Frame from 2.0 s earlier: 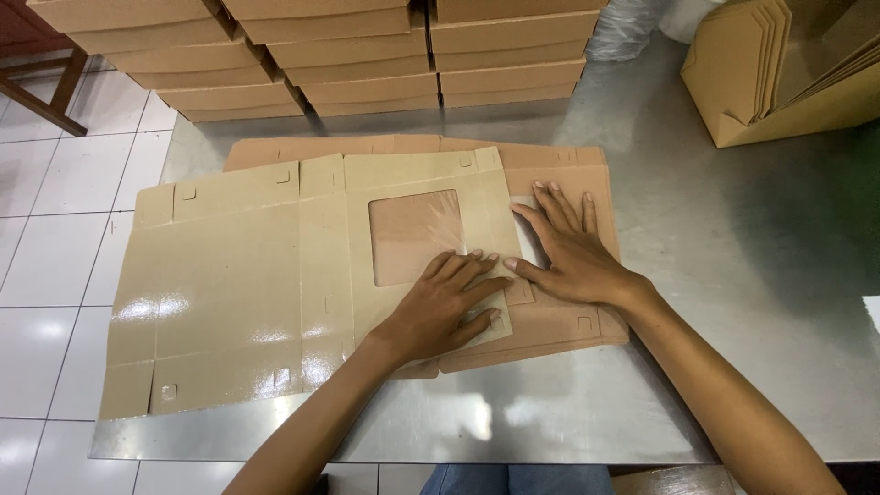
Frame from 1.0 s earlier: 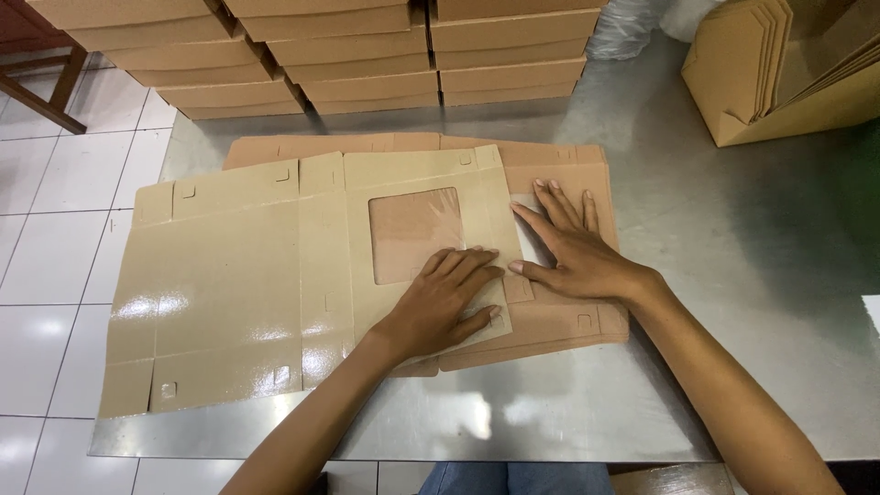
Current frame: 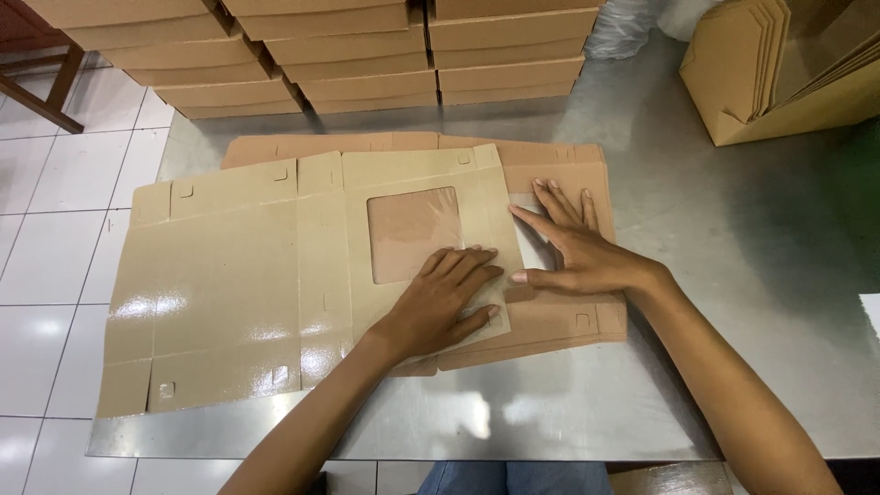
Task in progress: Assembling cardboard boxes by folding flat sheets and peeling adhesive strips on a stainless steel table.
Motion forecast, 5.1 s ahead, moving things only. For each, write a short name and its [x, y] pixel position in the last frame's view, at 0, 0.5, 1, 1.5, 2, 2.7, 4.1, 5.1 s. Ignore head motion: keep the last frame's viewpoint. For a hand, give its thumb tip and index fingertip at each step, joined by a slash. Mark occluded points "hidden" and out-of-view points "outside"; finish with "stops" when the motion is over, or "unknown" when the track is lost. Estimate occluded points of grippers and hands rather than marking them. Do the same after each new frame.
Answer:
flat cardboard box blank with clear window: [312, 274] [312, 274] [311, 274] [312, 272] [315, 278] [350, 284] [361, 283] [353, 267]
left hand: [495, 309]/[498, 275] [496, 308]/[501, 274] [494, 309]/[501, 277] [506, 331]/[516, 308] [504, 317]/[512, 309] [510, 390]/[518, 309] [461, 342]/[461, 337] [467, 295]/[462, 249]
right hand: [513, 286]/[510, 211] [513, 278]/[510, 212] [513, 262]/[510, 211] [512, 259]/[509, 211] [533, 234]/[510, 209] [535, 230]/[526, 214] [553, 270]/[540, 250] [494, 318]/[504, 214]

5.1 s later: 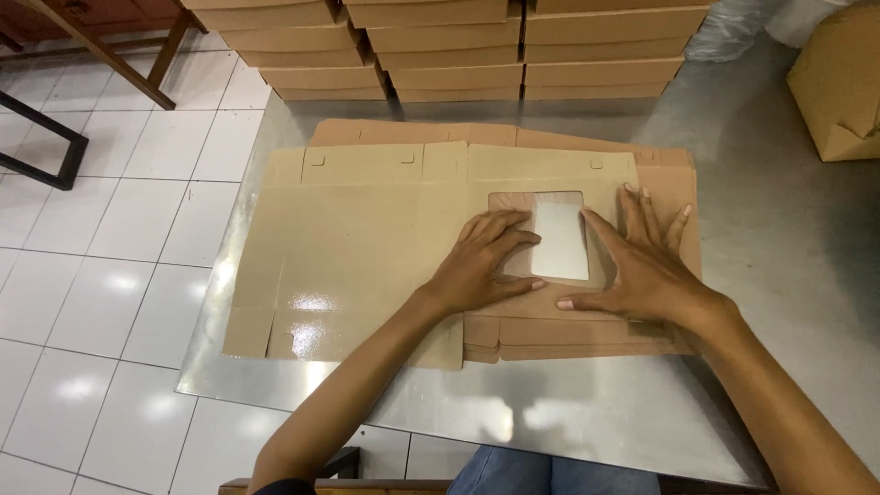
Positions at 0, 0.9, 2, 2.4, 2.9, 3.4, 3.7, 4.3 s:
left hand: [539, 286]/[538, 240] [538, 285]/[538, 241] [536, 284]/[537, 239] [534, 282]/[534, 238] [531, 284]/[533, 241] [548, 219]/[554, 183] [545, 215]/[552, 150] [564, 241]/[557, 209]
right hand: [563, 312]/[583, 211] [564, 320]/[598, 227] [528, 316]/[560, 209] [498, 314]/[530, 212] [581, 312]/[585, 217] [589, 311]/[585, 219] stops

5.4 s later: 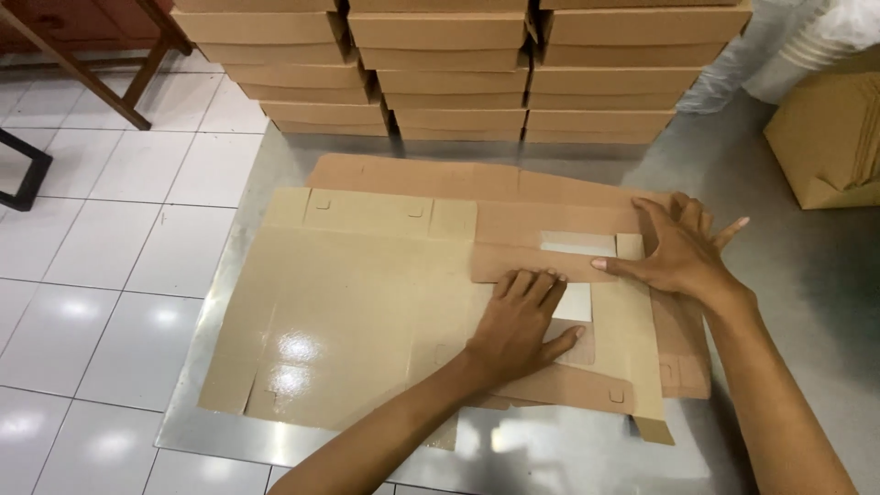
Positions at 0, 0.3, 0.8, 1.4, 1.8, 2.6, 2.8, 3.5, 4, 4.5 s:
left hand: [582, 329]/[563, 280] [577, 329]/[562, 281] [581, 330]/[565, 289] [572, 327]/[567, 282] [572, 328]/[565, 283] [570, 327]/[562, 285] [565, 322]/[559, 283] [513, 281]/[515, 246] [504, 270]/[512, 246] [504, 270]/[512, 245]
right hand: [595, 264]/[637, 202] [546, 259]/[597, 185] [505, 258]/[545, 195] [603, 262]/[627, 178] [580, 263]/[616, 180] [525, 258]/[556, 189] [572, 260]/[597, 189] [516, 299]/[517, 253] [500, 408]/[499, 358] [528, 399]/[525, 381]

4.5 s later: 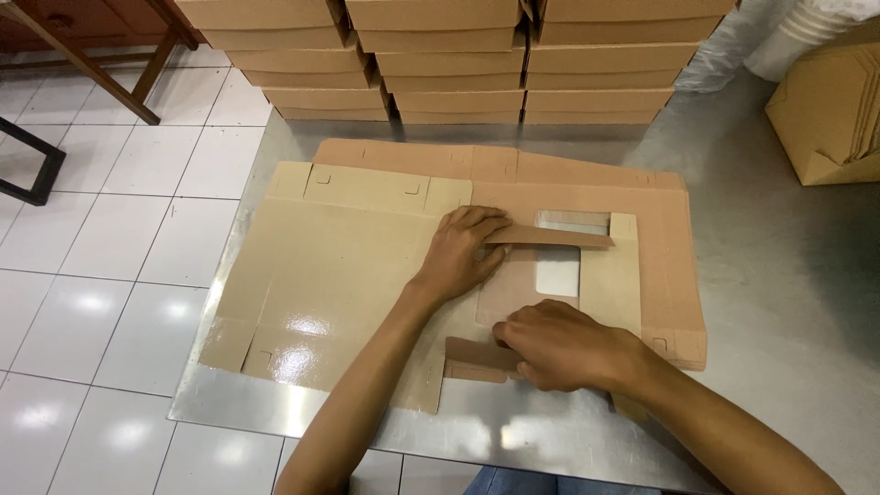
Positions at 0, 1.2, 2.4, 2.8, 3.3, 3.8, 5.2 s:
flat cardboard box blank with clear window: [428, 289] [410, 182] [513, 306] [501, 290] [490, 277] [467, 261] [459, 263]
left hand: [502, 248]/[510, 224] [519, 157]/[552, 154] [553, 407]/[538, 409] [594, 373]/[557, 348] [588, 349]/[563, 312] [560, 302]/[534, 289] [522, 317]/[519, 236]
right hand: [524, 370]/[522, 354] [531, 317]/[534, 321] [644, 218]/[625, 209] [589, 223]/[592, 195] [579, 217]/[576, 185] [584, 259]/[572, 257] [563, 303]/[566, 271]

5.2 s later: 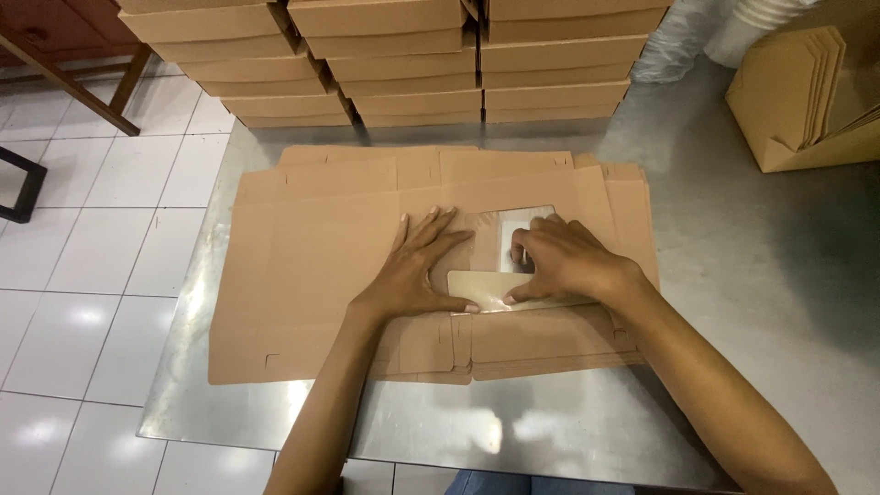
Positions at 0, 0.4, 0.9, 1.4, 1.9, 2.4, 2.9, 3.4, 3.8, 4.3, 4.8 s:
left hand: [477, 316]/[475, 235] [477, 316]/[474, 236] [498, 312]/[488, 241] [500, 309]/[488, 240] [498, 307]/[486, 239] [498, 305]/[485, 238] [496, 292]/[486, 239] stops
right hand: [519, 300]/[522, 268] [544, 303]/[540, 211] [570, 304]/[555, 202] [585, 306]/[567, 198] [591, 303]/[577, 191] [538, 299]/[542, 190] [518, 307]/[524, 204] [494, 311]/[500, 209] [475, 315]/[483, 221] [551, 307]/[543, 185] [589, 302]/[576, 192]

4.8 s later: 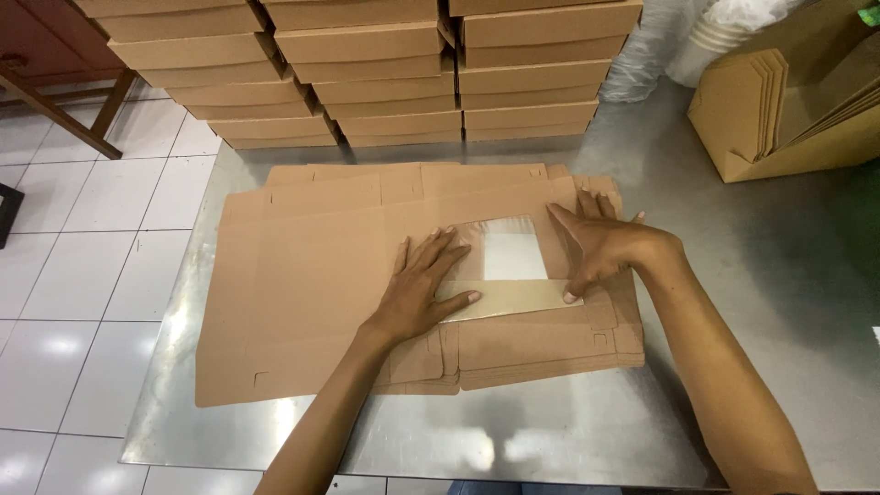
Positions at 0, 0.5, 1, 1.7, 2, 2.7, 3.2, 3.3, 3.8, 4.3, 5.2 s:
flat cardboard box blank with clear window: [401, 278] [402, 278] [400, 276] [403, 277] [401, 278] [416, 309] [414, 307] [412, 306] [414, 306] [419, 307] [431, 304]
left hand: [477, 297]/[470, 251] [475, 295]/[470, 251] [468, 282]/[470, 249] [467, 284]/[470, 252] [480, 285]/[483, 293] [494, 344]/[510, 323] [479, 304]/[473, 257] [479, 303]/[467, 250] [479, 300]/[457, 237] [487, 299]/[455, 225] [497, 305]/[503, 274]
right hand: [570, 308]/[554, 204] [498, 310]/[495, 215] [451, 313]/[461, 233] [533, 314]/[516, 223] [504, 296]/[501, 237] [504, 251]/[515, 201] [508, 255]/[499, 229] [503, 257]/[499, 222] [504, 263]/[514, 218] [517, 244]/[524, 216] [564, 259]/[550, 263]

